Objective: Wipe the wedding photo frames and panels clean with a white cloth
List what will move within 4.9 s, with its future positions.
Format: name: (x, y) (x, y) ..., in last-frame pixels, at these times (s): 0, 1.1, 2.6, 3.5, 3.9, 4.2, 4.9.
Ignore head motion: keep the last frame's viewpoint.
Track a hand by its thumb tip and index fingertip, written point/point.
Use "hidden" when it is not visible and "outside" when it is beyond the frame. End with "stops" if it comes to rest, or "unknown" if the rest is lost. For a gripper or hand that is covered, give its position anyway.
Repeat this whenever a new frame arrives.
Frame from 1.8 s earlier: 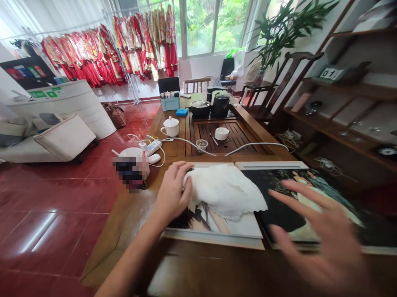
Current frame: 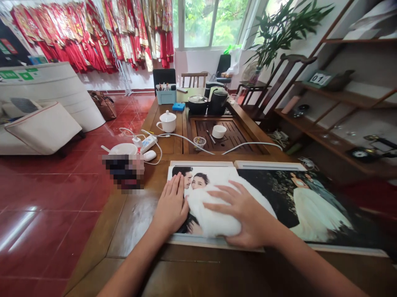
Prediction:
white cloth: (227, 210) (227, 209) (232, 217) (229, 211) (224, 197) (229, 216) (229, 213)
right hand: (227, 232)/(204, 205) (217, 219)/(203, 196) (223, 237)/(206, 209) (218, 223)/(204, 196) (210, 212)/(201, 186) (220, 235)/(203, 204) (216, 227)/(202, 199)

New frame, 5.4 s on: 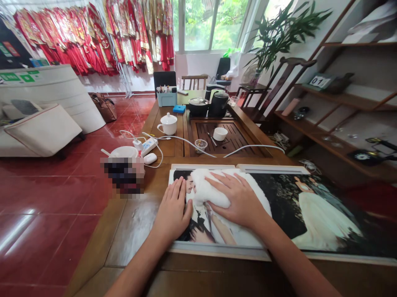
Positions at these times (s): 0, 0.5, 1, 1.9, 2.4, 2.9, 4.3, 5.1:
white cloth: (227, 196) (235, 224) (229, 204) (230, 215) (234, 195) (234, 222) (230, 214) (230, 215)
right hand: (211, 205)/(205, 181) (222, 234)/(208, 205) (215, 215)/(206, 190) (218, 230)/(203, 203) (218, 206)/(210, 184) (224, 236)/(208, 207) (221, 237)/(204, 205) (222, 236)/(205, 205)

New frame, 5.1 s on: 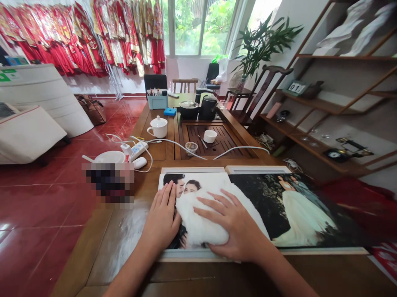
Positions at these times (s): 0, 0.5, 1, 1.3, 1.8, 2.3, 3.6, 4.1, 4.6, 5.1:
white cloth: (219, 217) (228, 200) (222, 201) (220, 209) (221, 198) (219, 216) (227, 221) (220, 202) (227, 231) (220, 205)
right hand: (212, 240)/(194, 209) (211, 212)/(203, 187) (213, 216)/(201, 190) (209, 223)/(197, 197) (210, 209)/(199, 187) (212, 233)/(194, 206) (210, 233)/(201, 204) (203, 209)/(197, 185) (211, 245)/(199, 213) (202, 212)/(197, 188)

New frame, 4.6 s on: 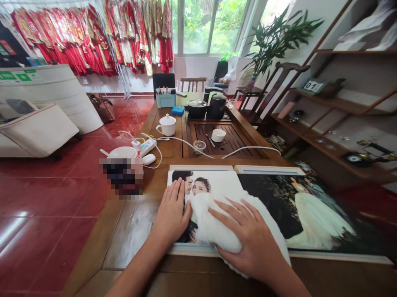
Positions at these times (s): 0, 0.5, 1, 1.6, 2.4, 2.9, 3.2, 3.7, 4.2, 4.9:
white cloth: (237, 229) (230, 203) (232, 215) (232, 201) (233, 212) (234, 211) (241, 202) (243, 200) (241, 202) (241, 203)
right hand: (220, 241)/(209, 209) (211, 209)/(206, 186) (218, 225)/(209, 197) (215, 214)/(206, 189) (221, 227)/(205, 201) (221, 225)/(204, 202) (220, 210)/(212, 186) (223, 207)/(215, 186) (224, 212)/(212, 191) (224, 211)/(213, 191)

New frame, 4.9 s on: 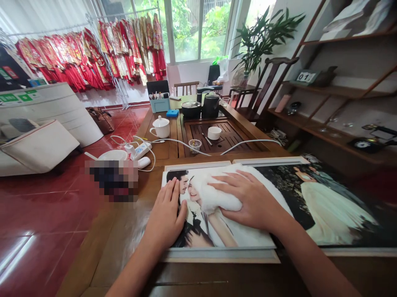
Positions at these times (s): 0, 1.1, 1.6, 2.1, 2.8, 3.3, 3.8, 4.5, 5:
white cloth: (239, 197) (243, 193) (236, 202) (227, 208) (234, 201) (227, 206) (233, 200) (228, 208) (241, 195)
right hand: (223, 209)/(208, 188) (223, 202)/(211, 182) (220, 212)/(205, 190) (216, 222)/(198, 197) (217, 210)/(204, 187) (215, 215)/(200, 192) (217, 211)/(203, 188) (215, 217)/(199, 192) (219, 202)/(209, 181)

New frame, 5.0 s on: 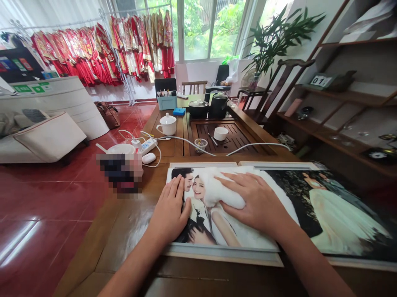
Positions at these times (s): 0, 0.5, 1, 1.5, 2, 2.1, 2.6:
white cloth: (248, 196) (252, 191) (244, 197) (234, 201) (235, 203) (248, 197) (234, 206)
right hand: (224, 202)/(215, 180) (227, 196)/(221, 175) (221, 203)/(213, 179) (223, 213)/(208, 187) (222, 213)/(207, 187) (225, 203)/(214, 180) (221, 219)/(204, 191)

